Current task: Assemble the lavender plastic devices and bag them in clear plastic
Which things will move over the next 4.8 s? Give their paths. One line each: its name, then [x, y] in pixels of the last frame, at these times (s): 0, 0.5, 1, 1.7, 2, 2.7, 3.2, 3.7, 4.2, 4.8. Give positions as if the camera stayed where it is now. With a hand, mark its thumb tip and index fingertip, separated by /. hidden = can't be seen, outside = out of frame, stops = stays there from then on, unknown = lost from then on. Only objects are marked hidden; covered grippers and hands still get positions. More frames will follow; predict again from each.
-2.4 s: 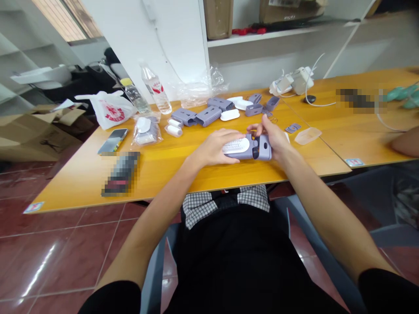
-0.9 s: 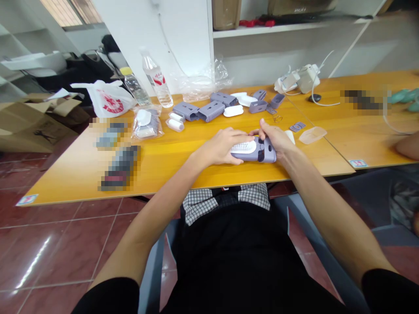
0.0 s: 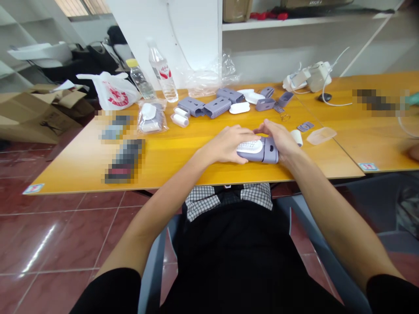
lavender plastic device with white oval lid: [253, 149] [256, 148] [238, 142] [228, 151] [228, 139] [230, 134] stops
clear plastic bag: [209, 78] [209, 78] [209, 78] [209, 78] [209, 78] [209, 78] [209, 78] [209, 78] [207, 77] [226, 105]
left hand: [244, 160]/[262, 141] [247, 160]/[262, 140] [235, 155]/[235, 128] [216, 166]/[211, 140] [208, 154]/[203, 136] [206, 154]/[204, 141] [206, 154]/[206, 142] [189, 119]/[192, 118] [188, 90]/[191, 87] [190, 126]/[194, 118]
right hand: [262, 115]/[261, 130] [269, 110]/[261, 130] [248, 157]/[248, 133] [244, 163]/[242, 142] [247, 149]/[243, 132] [250, 152]/[255, 139] stops

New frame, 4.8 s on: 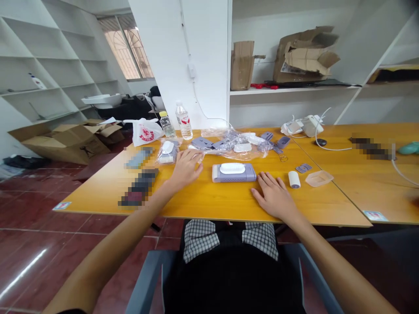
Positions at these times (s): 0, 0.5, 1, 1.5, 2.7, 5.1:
clear plastic bag: [230, 147] [230, 157] [217, 172] [220, 183] [220, 194] [219, 197]
left hand: [200, 162]/[205, 155] [184, 176]/[191, 171] [177, 182]/[186, 180] [182, 185]/[176, 179] [183, 191]/[178, 189] unknown
right hand: [253, 189]/[256, 176] [254, 183]/[255, 171] [254, 178]/[253, 162] [244, 185]/[247, 176] [246, 183]/[254, 189] [243, 186]/[247, 193]

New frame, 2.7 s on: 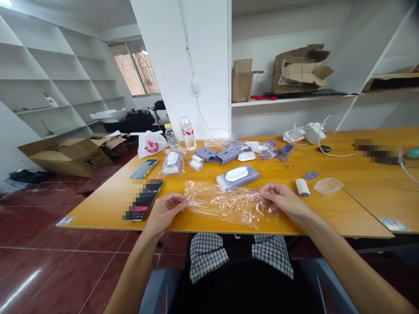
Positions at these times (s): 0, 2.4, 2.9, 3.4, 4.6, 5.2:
right hand: [255, 192]/[263, 198] [252, 195]/[256, 203] [254, 194]/[258, 202] [256, 192]/[257, 194] [259, 187]/[261, 190] [258, 196]/[256, 184]

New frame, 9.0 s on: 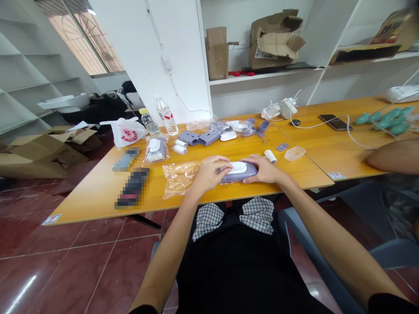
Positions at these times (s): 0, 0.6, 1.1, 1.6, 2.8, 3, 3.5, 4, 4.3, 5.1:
lavender plastic device with white oval lid: [237, 171] [231, 172] [226, 171] [221, 171] [218, 177] [217, 175] [218, 175] [210, 177] [206, 176] [222, 172]
clear plastic bag: [196, 177] [199, 177] [198, 182] [196, 182] [202, 181] [203, 180] [208, 178] [210, 177] [210, 175] [224, 171]
left hand: [230, 169]/[233, 170] [231, 169]/[235, 169] [228, 184]/[229, 161] [225, 182]/[229, 155] [227, 185]/[241, 166] [224, 186]/[236, 162] [228, 183]/[237, 155] [232, 181]/[244, 160] [235, 178]/[243, 158] [223, 182]/[223, 159]
right hand: [242, 183]/[238, 163] [235, 183]/[230, 162] [245, 175]/[238, 155] [237, 174]/[232, 162] [236, 168]/[234, 168] [236, 167]/[234, 168] [239, 174]/[237, 157] [229, 175]/[230, 159] [231, 172]/[234, 153] [245, 158]/[248, 145]

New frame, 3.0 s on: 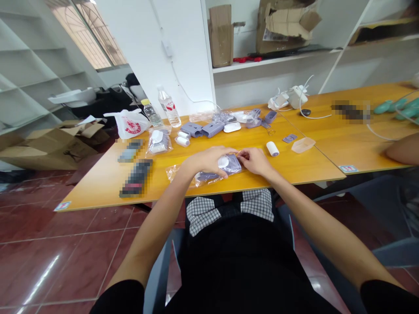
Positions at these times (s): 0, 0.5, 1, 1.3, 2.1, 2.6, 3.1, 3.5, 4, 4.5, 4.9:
lavender plastic device with white oval lid: [219, 167] [220, 166] [211, 168] [207, 166] [224, 163] [221, 166] [213, 173] [219, 176] [223, 175] stops
clear plastic bag: [204, 171] [209, 169] [211, 168] [212, 166] [226, 162] [223, 165] [213, 168] [219, 171] [223, 169] [224, 169] [224, 173]
left hand: [226, 177]/[239, 153] [230, 174]/[240, 145] [234, 172]/[248, 150] [238, 169]/[246, 148] [225, 174]/[225, 150] [225, 176]/[225, 154] [218, 157]/[212, 144] [217, 153]/[215, 148] [215, 154]/[210, 152] [214, 155]/[212, 150] [216, 160]/[216, 153]
right hand: [239, 158]/[237, 160] [242, 166]/[240, 148] [232, 166]/[233, 150] [233, 164]/[237, 144] [248, 149]/[252, 136] [240, 158]/[242, 138] unknown

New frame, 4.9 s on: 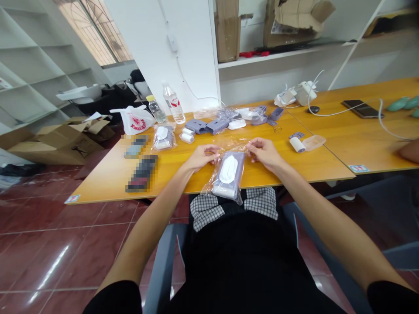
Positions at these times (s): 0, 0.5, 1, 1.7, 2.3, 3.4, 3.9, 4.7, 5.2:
left hand: [220, 157]/[220, 150] [223, 153]/[219, 154] [220, 153]/[217, 151] [216, 143]/[212, 149] [219, 151]/[213, 150] [212, 151]/[210, 151] [214, 147]/[213, 150] [216, 153]/[211, 150] [222, 150]/[228, 144]
right hand: [240, 145]/[248, 148] [238, 152]/[244, 141] [239, 149]/[243, 145] [225, 160]/[230, 144] [233, 153]/[236, 146] [241, 148]/[242, 150] [239, 148]/[240, 151] [236, 156]/[235, 151] [232, 155]/[228, 142]

